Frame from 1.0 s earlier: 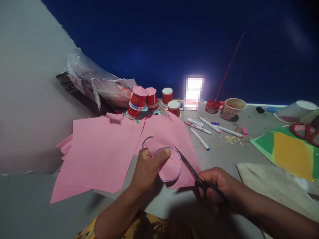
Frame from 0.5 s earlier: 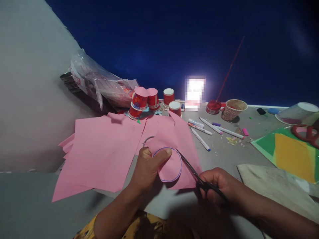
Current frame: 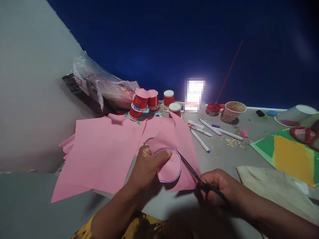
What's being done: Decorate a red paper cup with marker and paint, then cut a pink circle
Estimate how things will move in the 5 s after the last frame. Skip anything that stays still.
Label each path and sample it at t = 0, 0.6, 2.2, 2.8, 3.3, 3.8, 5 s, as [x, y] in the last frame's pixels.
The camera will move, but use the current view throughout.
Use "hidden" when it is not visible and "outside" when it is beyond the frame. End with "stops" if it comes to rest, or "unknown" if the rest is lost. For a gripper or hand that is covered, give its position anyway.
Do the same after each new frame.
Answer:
pink paper with a drawn circle: [172, 161] [172, 162] hidden [176, 159] [177, 161] [178, 163] [177, 165]

